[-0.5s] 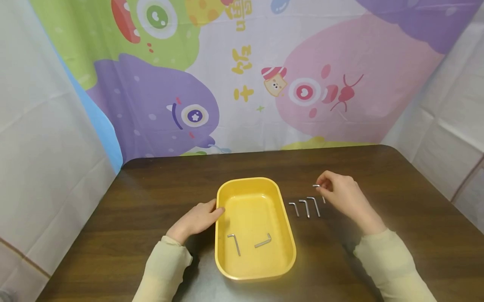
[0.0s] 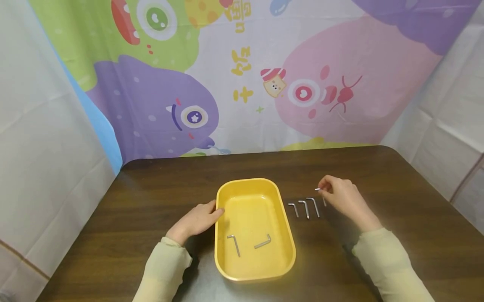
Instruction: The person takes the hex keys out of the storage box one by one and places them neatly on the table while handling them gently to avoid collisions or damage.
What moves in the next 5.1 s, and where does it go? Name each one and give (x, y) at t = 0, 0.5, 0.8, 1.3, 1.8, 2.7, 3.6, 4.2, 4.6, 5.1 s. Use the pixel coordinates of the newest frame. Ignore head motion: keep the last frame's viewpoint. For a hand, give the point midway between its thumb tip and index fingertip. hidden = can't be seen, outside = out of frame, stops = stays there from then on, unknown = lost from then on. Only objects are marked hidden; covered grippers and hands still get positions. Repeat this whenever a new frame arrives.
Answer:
small silver hex key: (322, 195) (322, 198) (324, 199) (325, 203) (327, 207) (327, 208) hidden hidden hidden (327, 208)
right hand: (314, 188) (313, 190) (314, 192) (317, 198) (319, 202) (319, 202) (305, 194) (293, 196) (277, 202) (259, 218)

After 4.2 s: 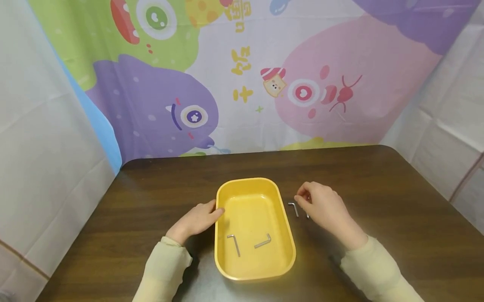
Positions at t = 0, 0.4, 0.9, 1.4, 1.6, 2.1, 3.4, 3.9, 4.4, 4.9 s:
right hand: (293, 196) (276, 202) (259, 218) (258, 230) (258, 232) (258, 236) (257, 232) (258, 231) (252, 233) (252, 235)

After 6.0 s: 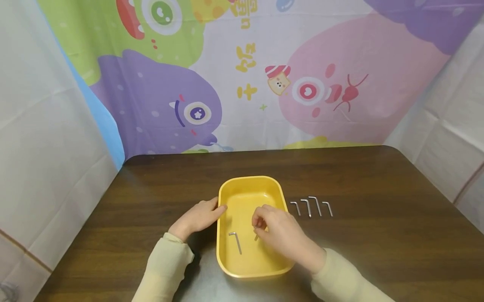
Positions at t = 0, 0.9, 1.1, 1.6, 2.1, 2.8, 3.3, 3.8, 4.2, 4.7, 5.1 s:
silver hex key: (258, 235) (283, 205) (290, 203) (305, 190) (323, 192) (334, 202) (339, 204) (340, 206) stops
right hand: (253, 223) (278, 197) (283, 194) (297, 185) (311, 182) (324, 192) (327, 198) (329, 200) (330, 200) (330, 200) (324, 193)

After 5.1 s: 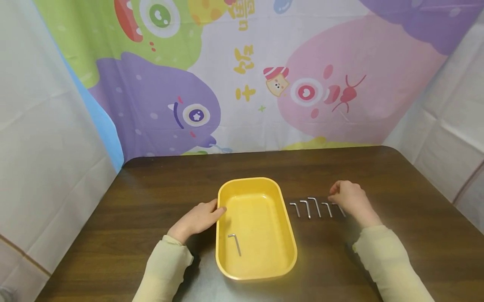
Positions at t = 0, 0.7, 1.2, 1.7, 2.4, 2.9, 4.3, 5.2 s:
silver hex key: (237, 243) (237, 243) (237, 243) (237, 243) (237, 243) (237, 243) (233, 240) (232, 234)
right hand: (323, 194) (295, 191) (266, 202) (253, 200) (241, 208) (236, 214) (237, 231) (236, 227)

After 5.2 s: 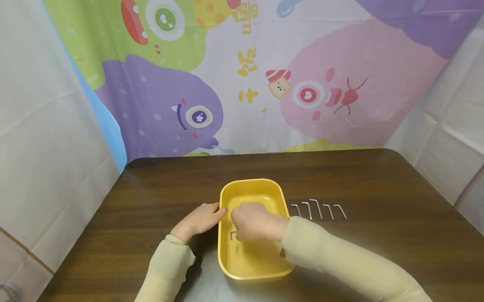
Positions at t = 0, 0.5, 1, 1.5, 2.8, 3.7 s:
silver hex key: (234, 234) (246, 214) (268, 201) (286, 201) (346, 201) hidden
right hand: (238, 227) (253, 211) (272, 202) (289, 202) (340, 201) unknown

